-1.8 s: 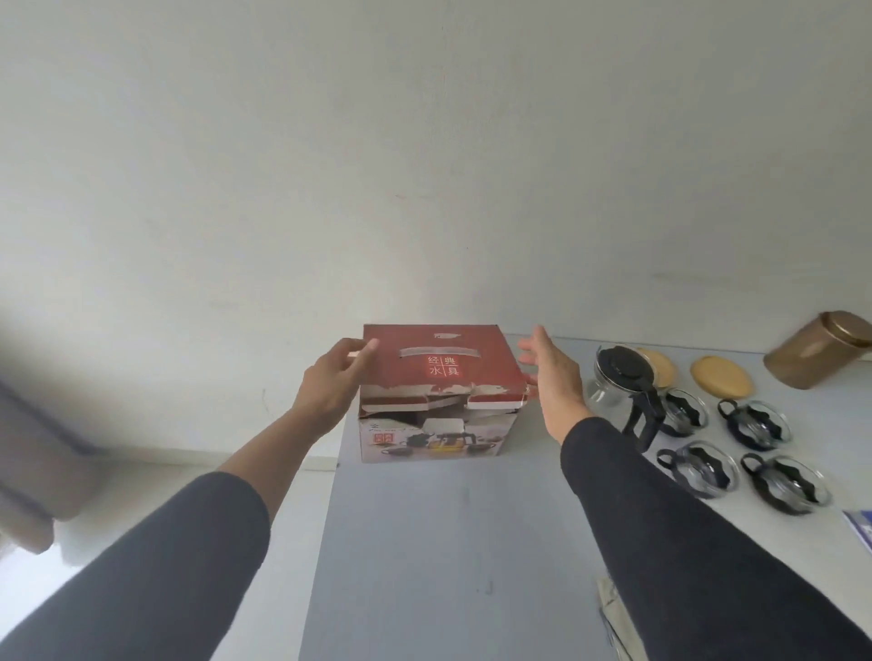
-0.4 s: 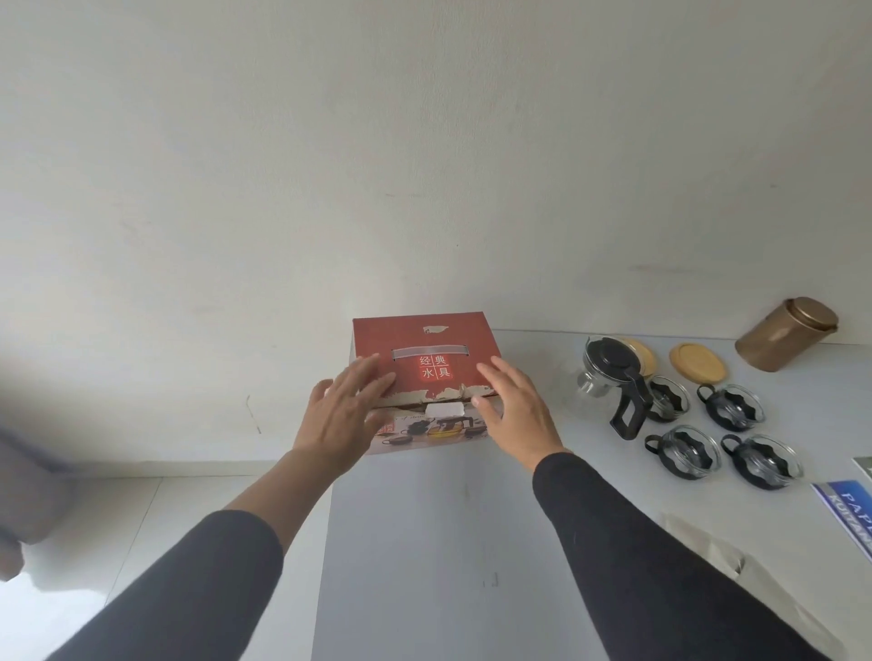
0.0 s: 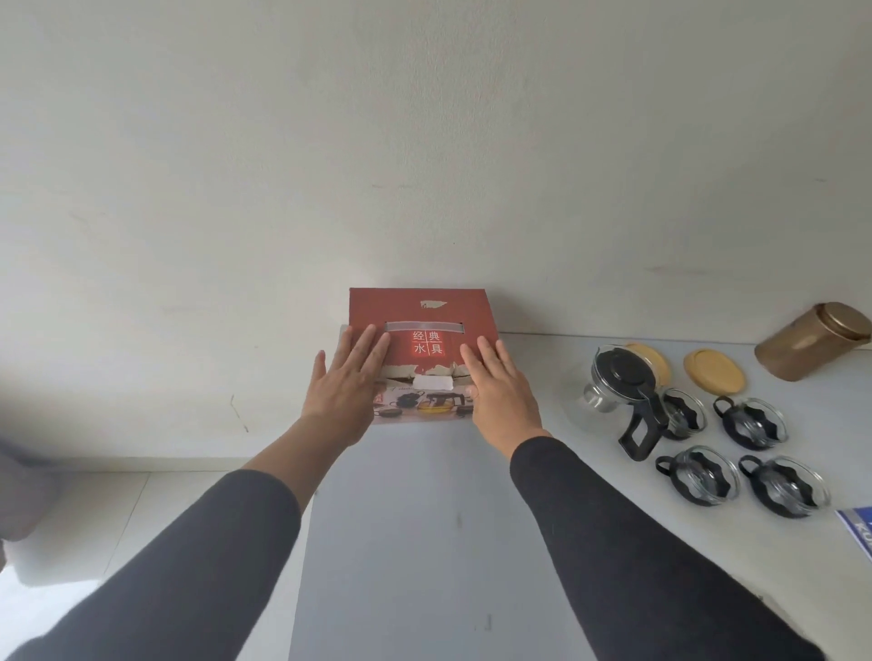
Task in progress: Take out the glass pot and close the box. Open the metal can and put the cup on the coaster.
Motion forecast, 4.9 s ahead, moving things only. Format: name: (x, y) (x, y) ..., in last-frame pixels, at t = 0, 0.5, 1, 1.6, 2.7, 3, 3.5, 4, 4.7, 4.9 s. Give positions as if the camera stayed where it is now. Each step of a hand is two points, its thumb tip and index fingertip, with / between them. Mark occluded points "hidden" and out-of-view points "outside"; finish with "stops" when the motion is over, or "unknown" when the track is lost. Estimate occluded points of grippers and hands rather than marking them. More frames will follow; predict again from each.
red cardboard tea set box: (424, 350) (413, 338) (398, 337) stops
round bronze can lid: (845, 320) (845, 320) (845, 320) hidden (832, 318) (826, 319) (831, 316) outside (807, 407) (822, 406)
left hand: (374, 378)/(381, 325) (364, 357)/(372, 304) (515, 337)/(480, 264) outside/(842, 311) (858, 366)/(792, 320) (844, 360)/(797, 333) (842, 363)/(800, 334) (789, 387)/(758, 356) (770, 406)/(754, 376) (792, 403)/(764, 379)
right hand: (474, 381)/(469, 338) (472, 367)/(458, 319) (612, 336)/(626, 272) outside (834, 325)/(834, 300) (829, 323)/(832, 297) (835, 317)/(829, 301) outside (800, 414)/(807, 386) (820, 413)/(830, 385)

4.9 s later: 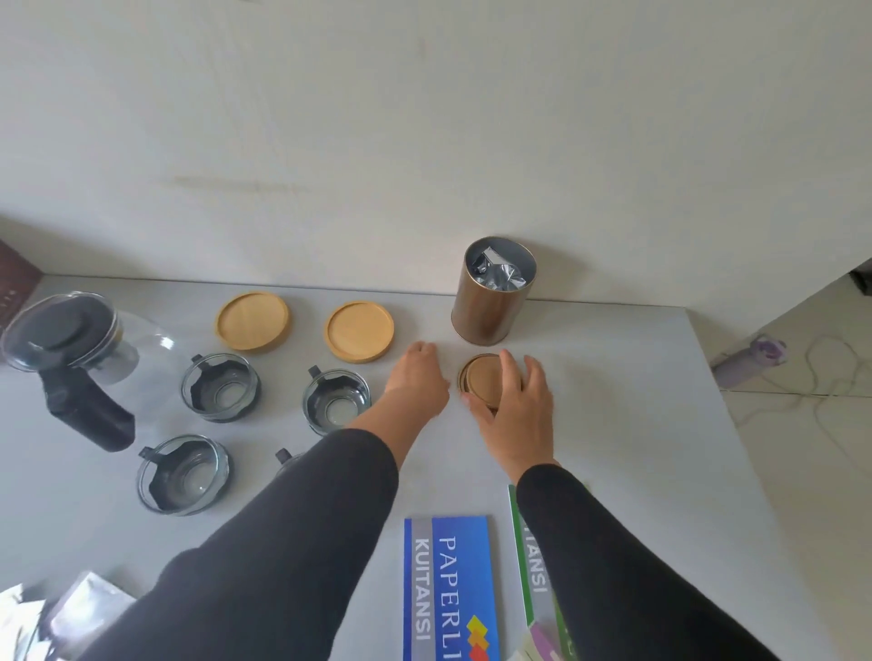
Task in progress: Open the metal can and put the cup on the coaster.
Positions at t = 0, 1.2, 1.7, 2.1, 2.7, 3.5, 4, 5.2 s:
glass cup with black handle: (337, 401) (337, 401) (337, 407) (349, 400) (447, 524) (452, 536) stops
round wooden coaster: (360, 330) (360, 330) (360, 330) (360, 330) (360, 330) (360, 330) (355, 336) (343, 423)
left hand: (441, 376)/(428, 343) (250, 563)/(191, 532) (292, 569)/(206, 520) (289, 569)/(204, 518) (289, 574)/(199, 522) (289, 570)/(202, 518) (290, 576)/(203, 521) (286, 578)/(198, 523)
right hand: (468, 391)/(506, 353) (321, 446)/(372, 382) (300, 430)/(339, 350) (315, 432)/(346, 355) (413, 563)/(456, 461) (344, 384)/(367, 319) (334, 360)/(366, 303) (404, 555)/(472, 450)

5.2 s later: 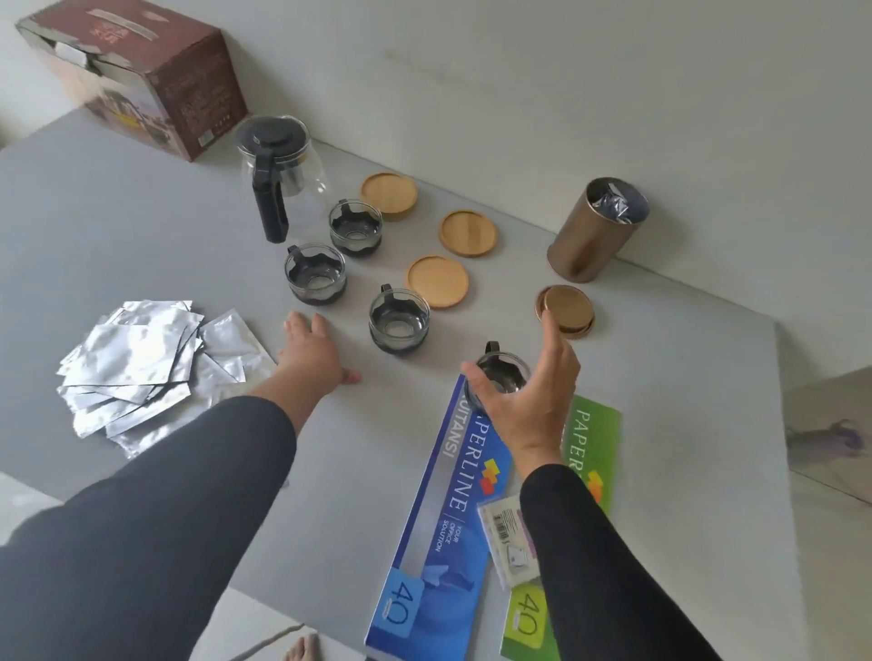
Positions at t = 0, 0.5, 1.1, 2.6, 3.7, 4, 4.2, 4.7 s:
glass cup with black handle: (499, 379) (498, 370) (476, 218) stops
glass cup with black handle: (399, 320) (399, 320) (399, 320) (421, 292) (449, 264) stops
glass cup with black handle: (356, 226) (356, 226) (356, 226) (356, 226) (356, 226) (356, 226) (357, 222) (382, 212)
left hand: (357, 374)/(309, 310) (360, 372)/(313, 312) (360, 374)/(317, 314) (358, 373)/(314, 312) (323, 335)/(275, 296) (308, 330)/(258, 269) stops
right hand: (467, 359)/(543, 312) (459, 373)/(523, 345) (443, 227)/(489, 200) (387, 305)/(438, 270) (362, 226)/(406, 180) (311, 210)/(373, 173) (305, 213)/(376, 186) (336, 209)/(397, 169)

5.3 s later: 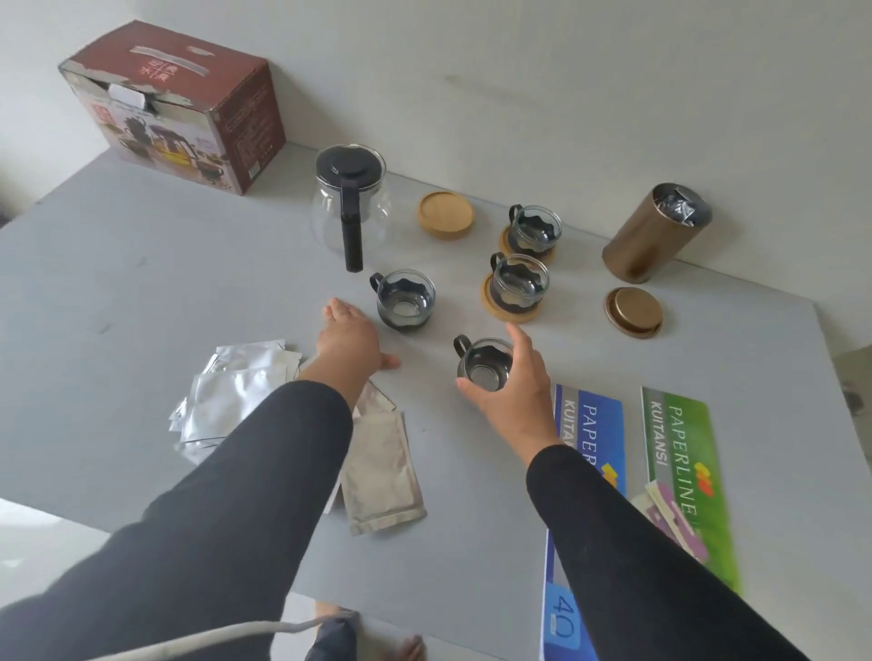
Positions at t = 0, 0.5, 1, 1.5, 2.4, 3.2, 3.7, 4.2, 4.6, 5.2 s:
glass cup with black handle: (486, 365) (477, 374) (477, 374) (477, 374) (477, 374) (487, 364) (480, 320) (458, 184) (447, 195) (448, 201)
round wooden coaster: (446, 213) (446, 213) (443, 209) (445, 210) (428, 257) stops
left hand: (398, 359)/(340, 299) (385, 347)/(324, 300) (364, 331)/(323, 261) (353, 323)/(324, 263) (362, 329)/(323, 260) (359, 324)/(327, 281) (362, 325)/(318, 263) stops
right hand: (458, 379)/(506, 322) (459, 302)/(505, 256) (413, 220)/(460, 195) (418, 218)/(463, 187) (407, 266)/(452, 219) (450, 380)/(516, 351) (443, 329)/(502, 305) (427, 196)/(475, 177) (421, 205)/(462, 187) (420, 202)/(462, 178)

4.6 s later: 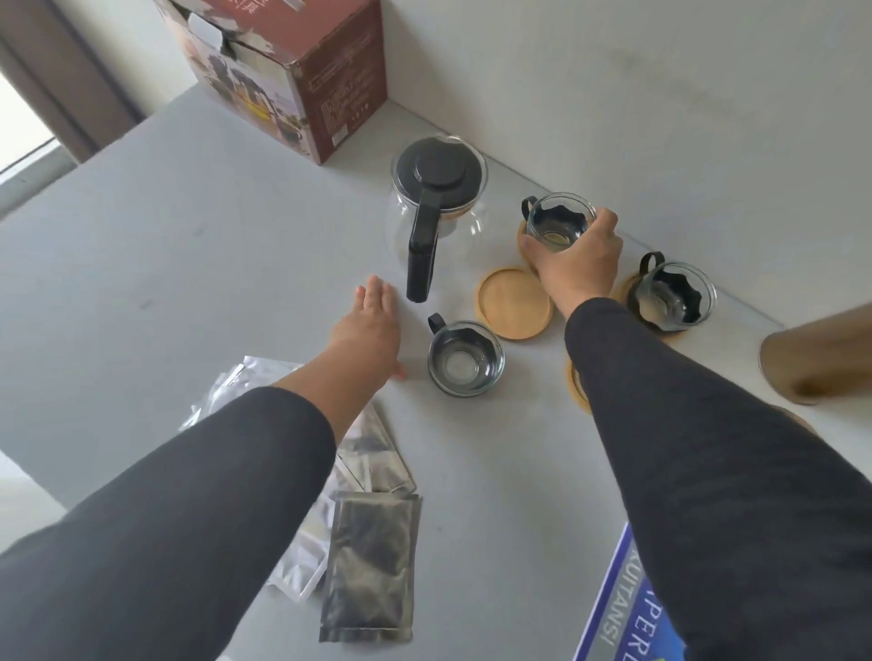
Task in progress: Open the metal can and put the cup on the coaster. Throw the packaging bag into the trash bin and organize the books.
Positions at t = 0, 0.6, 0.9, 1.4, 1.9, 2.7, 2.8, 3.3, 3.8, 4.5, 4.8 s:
glass cup with black handle: (465, 358) (465, 358) (462, 356) (508, 312) (524, 289) (516, 294) stops
bunch of silver foil packaging bags: (347, 511) (347, 511) (347, 511) (347, 511) (347, 511) (347, 511) (347, 511) (315, 478) (325, 477) (328, 491) (326, 492)
left hand: (399, 369)/(380, 279) (399, 368)/(379, 277) (400, 369)/(378, 276) (398, 368)/(376, 277) (401, 366)/(379, 275) (301, 357)/(295, 297) (267, 379)/(265, 307) (268, 487)/(245, 364) (288, 495)/(261, 410) (296, 494)/(280, 426) (292, 500)/(295, 444)
right hand: (520, 234)/(585, 215) (512, 257)/(586, 225) (415, 352)/(505, 314) (463, 313)/(547, 297) (483, 295)/(559, 268) (422, 387)/(524, 374) (389, 423)/(486, 415) (323, 521)/(420, 533) (351, 524)/(400, 519) (379, 487)/(416, 506) (318, 502)/(397, 496)

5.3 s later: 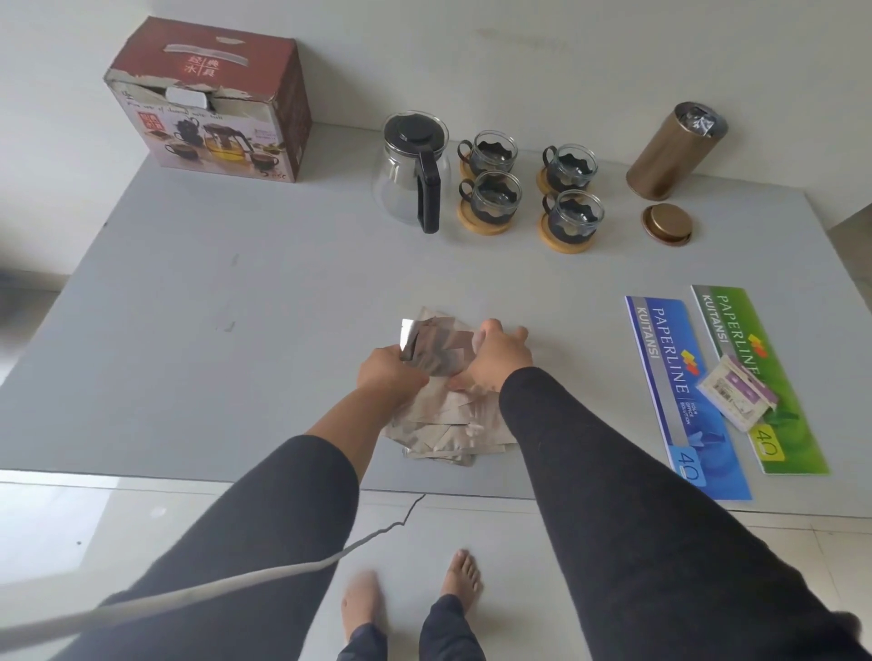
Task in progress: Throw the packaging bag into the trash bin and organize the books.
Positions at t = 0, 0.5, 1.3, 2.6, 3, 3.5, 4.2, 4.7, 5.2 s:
bunch of silver foil packaging bags: (443, 384) (444, 391) (418, 386) (857, 470) outside (853, 615) (708, 605) stops
left hand: (419, 373)/(417, 369) (415, 378)/(422, 372) (401, 369)/(398, 353) outside outside outside (824, 622)/(829, 617) outside outside
right hand: (445, 381)/(480, 338) (444, 385)/(475, 360) (423, 394)/(436, 367) outside outside outside outside/(855, 645) outside outside

